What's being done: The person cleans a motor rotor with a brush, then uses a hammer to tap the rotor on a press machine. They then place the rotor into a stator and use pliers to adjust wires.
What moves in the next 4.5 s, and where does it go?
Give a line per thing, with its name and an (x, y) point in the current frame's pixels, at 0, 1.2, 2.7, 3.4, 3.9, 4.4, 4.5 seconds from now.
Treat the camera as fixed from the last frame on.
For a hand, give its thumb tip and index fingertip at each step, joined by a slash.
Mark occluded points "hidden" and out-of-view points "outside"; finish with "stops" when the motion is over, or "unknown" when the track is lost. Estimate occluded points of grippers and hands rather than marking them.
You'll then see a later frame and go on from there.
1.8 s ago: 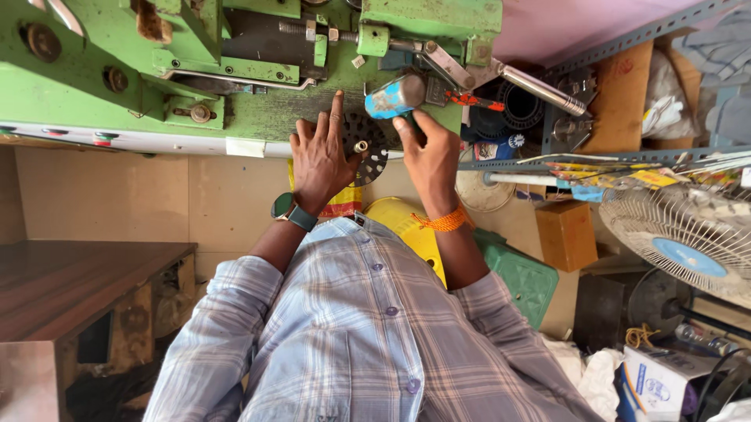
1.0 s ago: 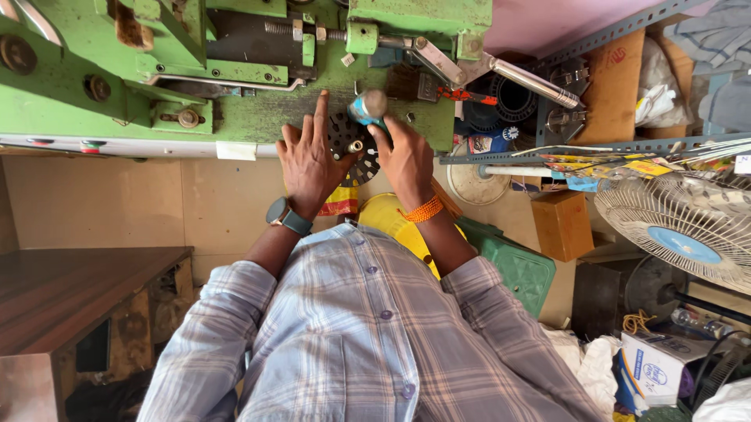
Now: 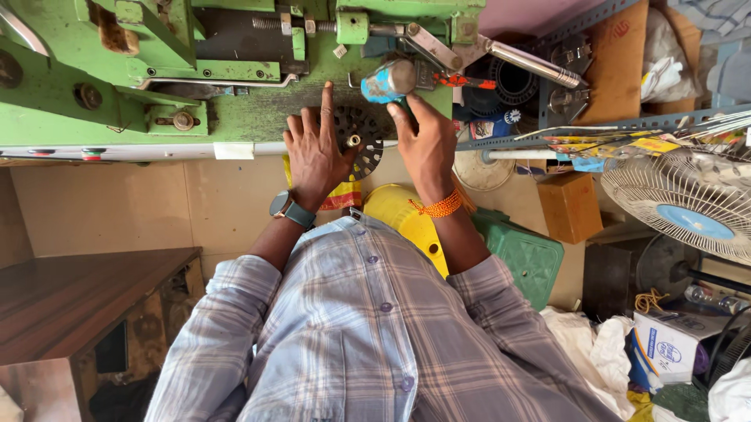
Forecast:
blue-headed hammer with wooden handle: (400, 105) (385, 117) (401, 105) (421, 117) (416, 103) (415, 117) (427, 120)
left hand: (363, 148)/(322, 82) (364, 148)/(324, 79) (369, 151)/(330, 77) (368, 154)/(341, 79) (372, 152)/(339, 76) (364, 156)/(355, 83) (359, 155)/(352, 89)
right hand: (392, 111)/(401, 96) (372, 112)/(384, 100) (389, 109)/(398, 92) (410, 121)/(417, 110) (404, 107)/(413, 95) (406, 116)/(416, 108) (417, 121)/(424, 113)

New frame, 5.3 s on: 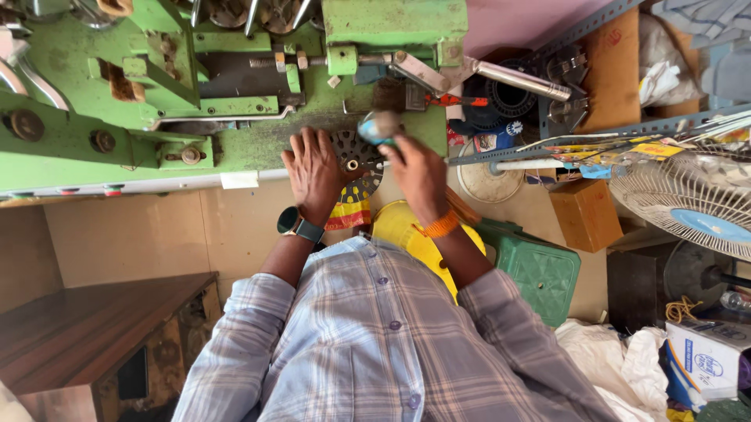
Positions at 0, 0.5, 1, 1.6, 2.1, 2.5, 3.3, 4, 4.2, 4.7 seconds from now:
blue-headed hammer with wooden handle: (393, 148) (388, 142) (398, 135) (362, 116) (363, 143) (363, 143) (363, 143) (366, 128) (375, 129) (353, 139)
slotted metal rotor disc with shaft: (351, 165) (351, 165) (310, 190) (249, 248) (256, 281) (227, 299) (229, 310) (300, 192) (313, 183) (327, 179)
left hand: (365, 173)/(326, 139) (366, 168)/(320, 137) (303, 177)/(302, 157) (205, 245)/(221, 211) (211, 292)/(216, 255) (179, 330)/(193, 293) (155, 345)/(158, 304) (294, 203)/(275, 191) (306, 187)/(291, 182) (321, 178)/(286, 174)
right hand: (383, 144)/(395, 136) (381, 139)/(391, 125) (396, 132)/(403, 142) (361, 97)/(368, 99) (323, 194)/(324, 197) (246, 316)/(240, 304) (265, 290)/(285, 285) (367, 137)/(368, 110) (378, 136)/(375, 108) (357, 143)/(361, 137)

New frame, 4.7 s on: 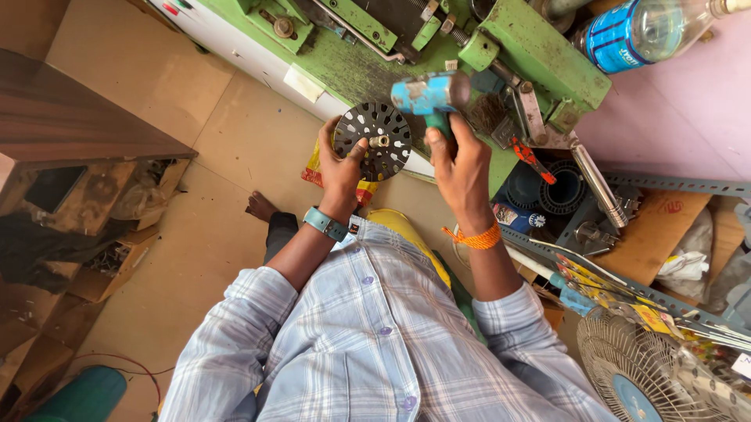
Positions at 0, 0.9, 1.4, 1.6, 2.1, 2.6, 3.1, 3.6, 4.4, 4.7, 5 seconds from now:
blue-headed hammer with wooden handle: (439, 120) (424, 106) (412, 110) (407, 103) (429, 101) (435, 120) (440, 122) (445, 143) (446, 137) (442, 105) (428, 107)
slotted metal rotor disc with shaft: (372, 142) (373, 141) (373, 141) (371, 139) (371, 138) (372, 138) (368, 139) (364, 140) (358, 150) (307, 187) (255, 195)
left hand: (368, 137)/(341, 111) (369, 141)/(344, 110) (367, 139)/(345, 105) (368, 138)/(346, 102) (366, 135)/(343, 102) (364, 136)/(341, 106) (363, 134)/(337, 102) (360, 137)/(335, 105) (348, 149)/(335, 110) (282, 150)/(301, 125) (219, 163)/(232, 132)
right hand: (431, 128)/(435, 126) (425, 117)/(432, 97) (412, 117)/(421, 100) (407, 114)/(412, 99) (426, 108)/(433, 88) (426, 123)/(433, 114) (433, 130)/(442, 112) (441, 149)/(445, 132) (451, 120)/(440, 126) (451, 86)/(454, 88) (333, 145)/(326, 142)

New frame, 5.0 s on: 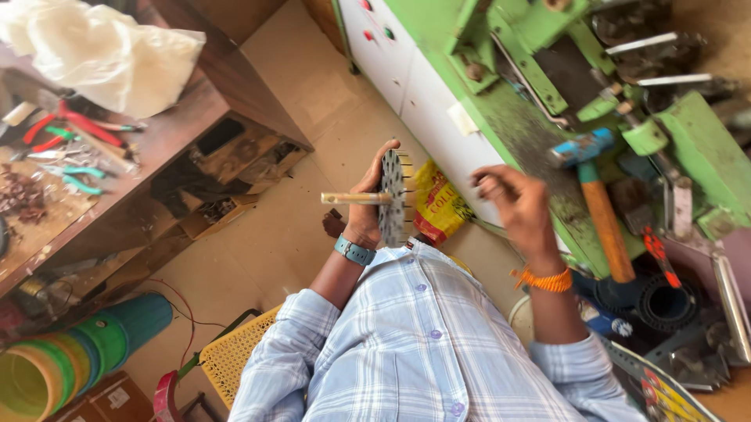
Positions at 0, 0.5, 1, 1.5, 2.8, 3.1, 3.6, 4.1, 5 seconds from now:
slotted metal rotor disc with shaft: (393, 198) (193, 217) (23, 253) outside hidden outside stops
bunch of copper winding scraps: (19, 195) (19, 195) (19, 195) (19, 195) (19, 195) (26, 198) (41, 199) (50, 195) (61, 194)
left hand: (376, 162)/(394, 142) (220, 187)/(254, 165) (93, 225)/(117, 201) outside (47, 281)/(53, 273) (65, 307)/(71, 301) (53, 296)/(58, 289) (44, 287)/(59, 280) (10, 299)/(39, 288)
right hand: (483, 179)/(473, 175) (321, 180)/(319, 153) (169, 163)/(178, 179) (78, 108)/(79, 89) (21, 187)/(2, 172) (32, 197)/(9, 183) (25, 179)/(24, 179) (16, 172)/(7, 167) (72, 222)/(32, 213)

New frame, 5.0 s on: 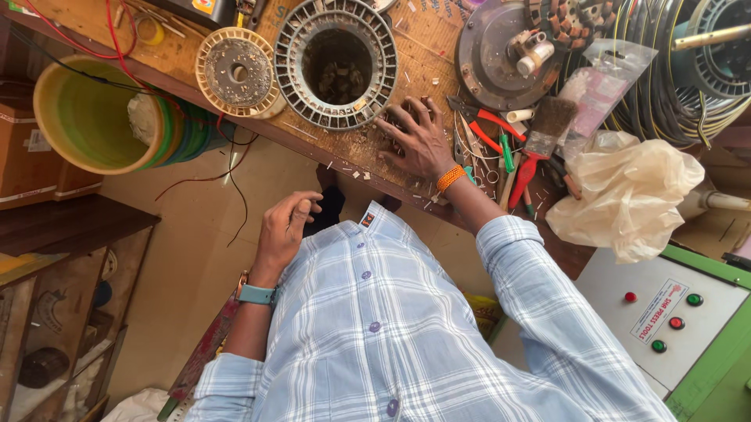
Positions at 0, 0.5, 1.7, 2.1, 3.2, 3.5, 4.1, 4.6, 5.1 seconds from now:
bunch of copper winding scraps: (405, 132) (409, 118) (493, 217) (430, 199) (26, 262) (54, 260) (66, 268) (63, 350) hidden
small handful of copper scraps: hidden hidden (410, 112) (323, 205) (168, 334) (163, 372) (147, 375) outside hidden
left hand: (309, 199)/(319, 196) (275, 199)/(288, 198) (441, 101)/(427, 112) (298, 176)/(325, 206) (146, 360)/(148, 334) (151, 404)/(152, 373) (124, 388)/(129, 375) outside (159, 419)/(163, 408)
right hand: (377, 155)/(372, 114) (377, 109)/(385, 97) (525, 210)/(513, 209) (454, 178)/(443, 189) outside (14, 235)/(15, 253) (28, 246)/(33, 260) (26, 332)/(25, 344) (9, 279)/(5, 285)

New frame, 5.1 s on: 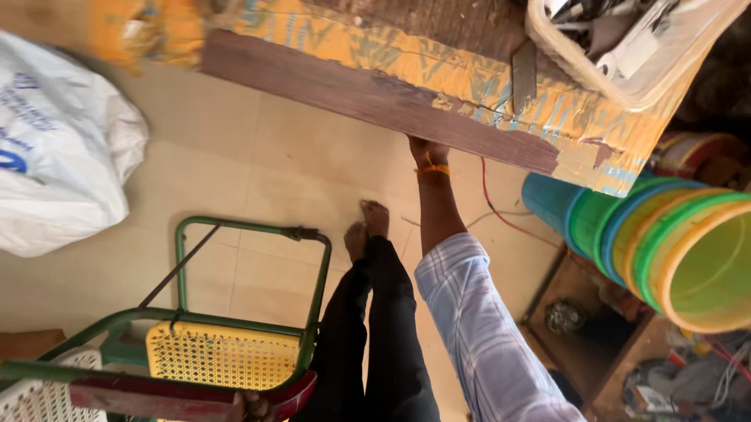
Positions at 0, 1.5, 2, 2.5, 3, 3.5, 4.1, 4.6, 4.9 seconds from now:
left hand: (237, 339)/(254, 333) outside outside outside outside outside outside outside outside
right hand: (456, 80)/(441, 67) outside outside outside outside outside outside outside outside

